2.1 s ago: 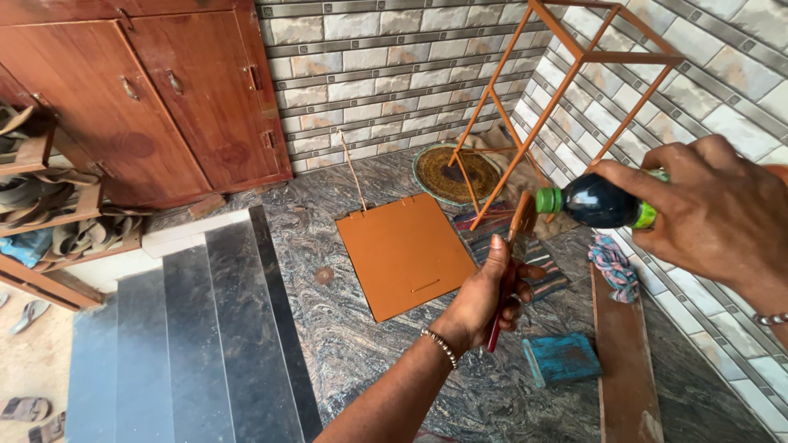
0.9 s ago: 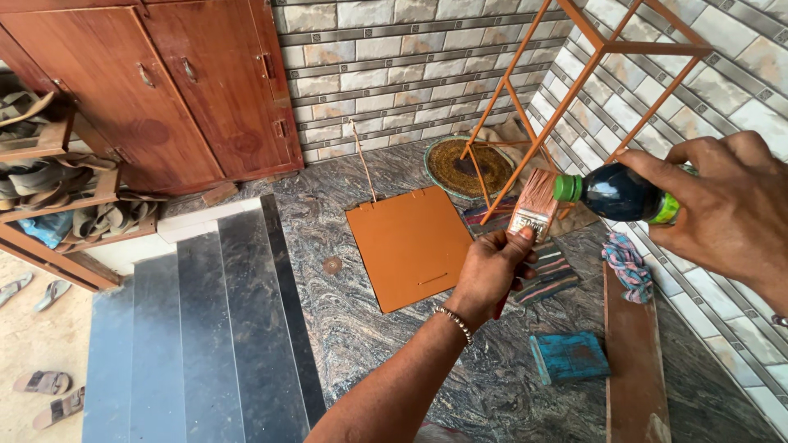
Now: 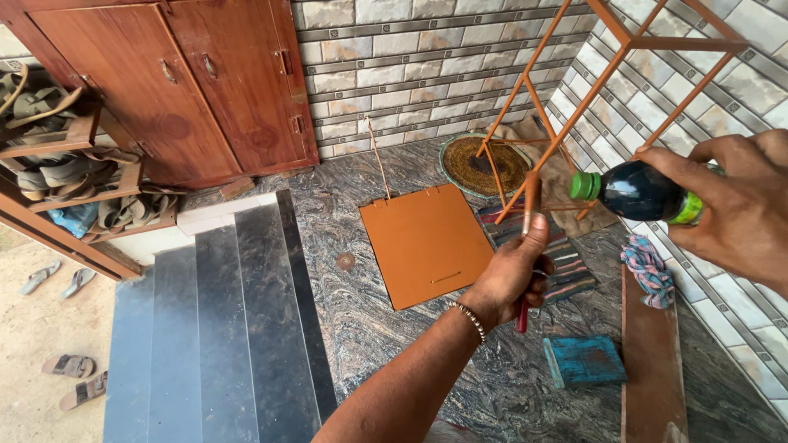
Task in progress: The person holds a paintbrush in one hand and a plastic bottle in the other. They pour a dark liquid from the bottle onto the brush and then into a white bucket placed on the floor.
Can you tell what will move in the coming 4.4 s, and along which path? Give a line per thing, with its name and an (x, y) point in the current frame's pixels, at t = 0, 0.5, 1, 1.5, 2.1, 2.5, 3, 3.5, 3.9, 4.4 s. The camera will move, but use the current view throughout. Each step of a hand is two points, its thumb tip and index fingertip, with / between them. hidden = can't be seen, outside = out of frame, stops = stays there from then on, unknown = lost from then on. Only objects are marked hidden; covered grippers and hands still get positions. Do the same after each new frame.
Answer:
paintbrush with red handle: (529, 244) (529, 246) (523, 247) (522, 243) (534, 250) (533, 259) (526, 249) (528, 236) (538, 256) (558, 276)
plastic bottle with green cap: (683, 197) (685, 194) (680, 209) (676, 217) (677, 229) (692, 232) (696, 238) (610, 303) (577, 340) (578, 355)
left hand: (534, 216)/(550, 249) (546, 239)/(546, 252) (535, 239)/(552, 244) (498, 225)/(528, 235) (533, 237)/(544, 250) (544, 257)/(543, 266) (540, 246)/(540, 251) (540, 234)/(540, 240) (567, 274)/(560, 255) (585, 299)/(579, 269)
right hand: (683, 224)/(645, 156) (671, 228)/(642, 163) (651, 242)/(636, 172) (650, 255)/(623, 188) (651, 264)/(638, 192) (662, 270)/(645, 199) (664, 272)/(656, 202) (589, 319)/(600, 275) (553, 352)/(571, 300) (555, 365)/(574, 311)

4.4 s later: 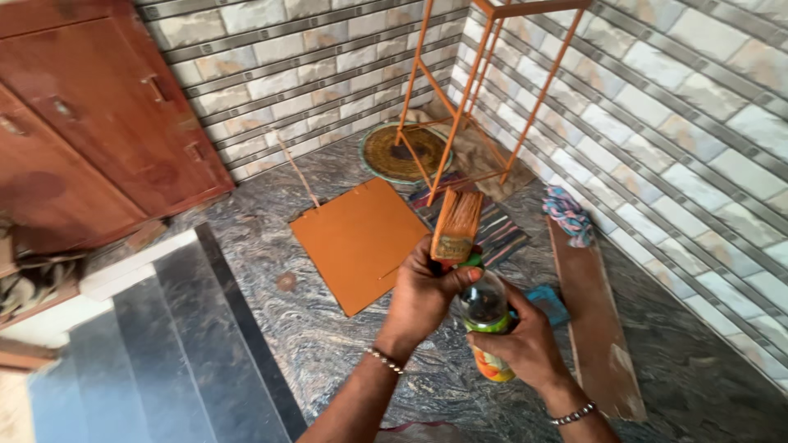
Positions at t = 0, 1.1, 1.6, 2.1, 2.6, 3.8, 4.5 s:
paintbrush with red handle: (451, 256) (431, 256) (403, 249) (386, 248) (355, 239) (326, 236) (342, 237)
plastic bottle with green cap: (489, 324) (474, 317) (451, 309) (435, 306) (411, 291) (394, 182) (406, 153)
left hand: (477, 272)/(468, 245) (459, 271)/(451, 246) (430, 260)/(419, 237) (411, 261)/(400, 236) (386, 247)/(372, 225) (328, 220)/(335, 220) (345, 223)/(352, 221)
right hand: (470, 339)/(479, 283) (456, 332)/(467, 276) (432, 325)/(442, 268) (418, 325)/(429, 265) (396, 310)/(405, 255) (392, 211)/(380, 136) (411, 183)/(381, 114)

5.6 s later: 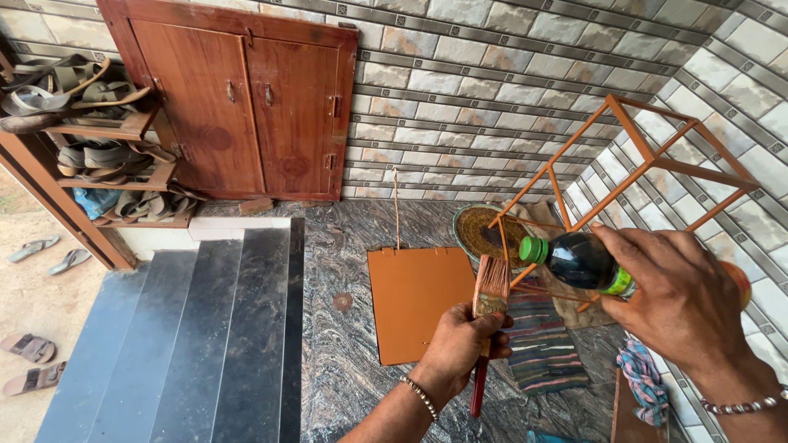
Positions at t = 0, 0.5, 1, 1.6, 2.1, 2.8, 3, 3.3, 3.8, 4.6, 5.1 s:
paintbrush with red handle: (488, 325) (491, 327) (495, 328) (499, 330) (499, 331) (502, 334) (503, 334) (504, 335) (509, 339) (418, 377) (334, 401)
plastic bottle with green cap: (625, 271) (633, 272) (639, 272) (649, 272) (654, 274) (657, 278) (659, 279) (660, 280) (663, 286) (576, 387) outside
left hand: (498, 313)/(500, 311) (501, 316)/(503, 314) (504, 319)/(508, 319) (507, 319)/(510, 320) (510, 321)/(513, 322) (514, 323)/(517, 323) (516, 325)/(519, 325) (518, 326)/(520, 327) (524, 331)/(529, 331) (428, 369)/(432, 364) (345, 391)/(346, 390)
right hand: (610, 298)/(598, 226) (617, 302)/(602, 231) (619, 303)/(605, 233) (624, 308)/(609, 235) (630, 308)/(612, 238) (633, 308)/(614, 243) (630, 310)/(614, 244) (631, 312)/(614, 246) (640, 314)/(615, 249) (557, 403)/(574, 357) outside/(591, 436)

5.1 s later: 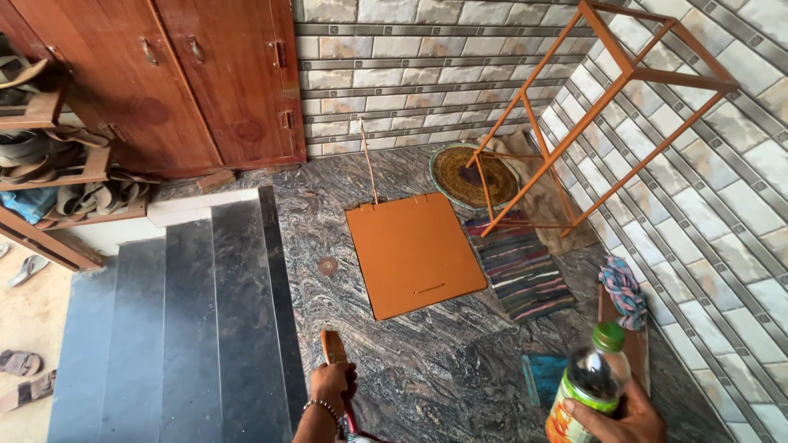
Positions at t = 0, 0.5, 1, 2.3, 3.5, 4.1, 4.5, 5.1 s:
paintbrush with red handle: (337, 373) (406, 349) (447, 341) (416, 328) outside outside outside outside
plastic bottle with green cap: (587, 391) (517, 381) (540, 360) (545, 344) (512, 364) (485, 413) outside outside
left hand: (346, 362)/(347, 361) (416, 338)/(423, 339) (461, 336)/(466, 337) (433, 324)/(434, 320) outside/(269, 439) outside outside outside
right hand: (574, 410)/(590, 363) (500, 401)/(524, 343) (517, 382)/(551, 316) (525, 359)/(546, 307) (502, 387)/(494, 326) (475, 435)/(477, 379) outside outside

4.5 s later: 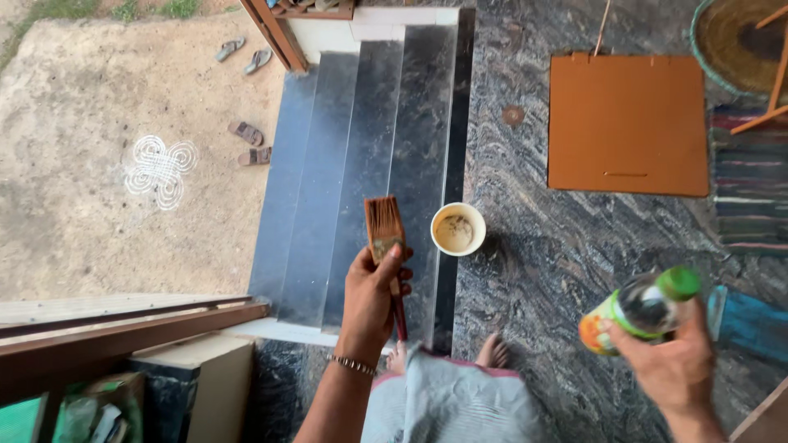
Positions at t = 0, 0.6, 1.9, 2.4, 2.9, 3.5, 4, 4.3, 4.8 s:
paintbrush with red handle: (389, 261) (406, 314) (413, 249) (409, 251) (390, 247) (363, 244) (362, 243) (364, 243) (371, 245)
plastic bottle with green cap: (635, 314) (547, 324) (521, 285) (485, 286) stops
small white plastic bucket: (458, 230) (458, 230) (448, 249) (447, 248) (428, 236) (461, 199) (467, 213) (469, 245) (422, 248)
left hand: (397, 247)/(398, 242) (411, 302)/(414, 301) (422, 248)/(414, 245) (418, 248)/(412, 246) (393, 243)/(394, 239) (358, 241)/(361, 238) (358, 238)/(361, 236) (362, 238)/(364, 235) (371, 239)/(375, 236)
right hand: (608, 323)/(641, 287) (530, 335)/(554, 308) (509, 300)/(530, 290) (458, 296)/(455, 285) (449, 238)/(453, 237) (473, 232)/(471, 229) (475, 236)/(469, 236) (470, 242)/(458, 242) (457, 252)/(460, 245)

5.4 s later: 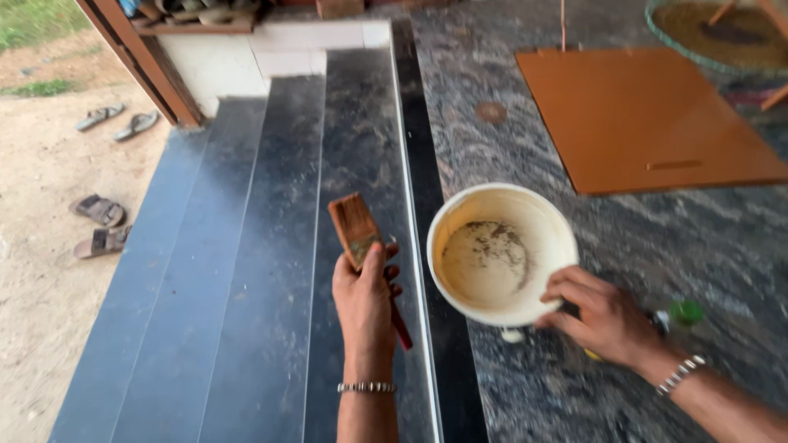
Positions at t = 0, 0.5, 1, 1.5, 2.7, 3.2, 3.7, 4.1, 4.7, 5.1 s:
paintbrush with red handle: (368, 263) (442, 288) (480, 307) (503, 315) (502, 320) (508, 332) (507, 329) (518, 320) (529, 314) (532, 307)
plastic bottle with green cap: (646, 327) (646, 327) (646, 327) (646, 327) (646, 327) (646, 327) (639, 320) (650, 313) (663, 290) (633, 288)
small white plastic bucket: (501, 255) (491, 298) (493, 315) stops
left hand: (376, 245)/(378, 243) (450, 274)/(447, 273) (480, 285)/(491, 289) (511, 296)/(510, 293) (508, 303)/(508, 300) (518, 315)/(518, 310) (508, 310)/(514, 307) (522, 305)/(522, 299) (517, 287)/(524, 288) (537, 278)/(540, 284)
right hand: (540, 323)/(545, 300) (515, 365)/(515, 349) (724, 273)/(728, 265) (669, 312)/(685, 299) (677, 307)/(689, 287) (670, 308)/(681, 277) (628, 338)/(642, 302) (640, 325)/(652, 294) (647, 326)/(646, 258) (643, 324)/(628, 252)

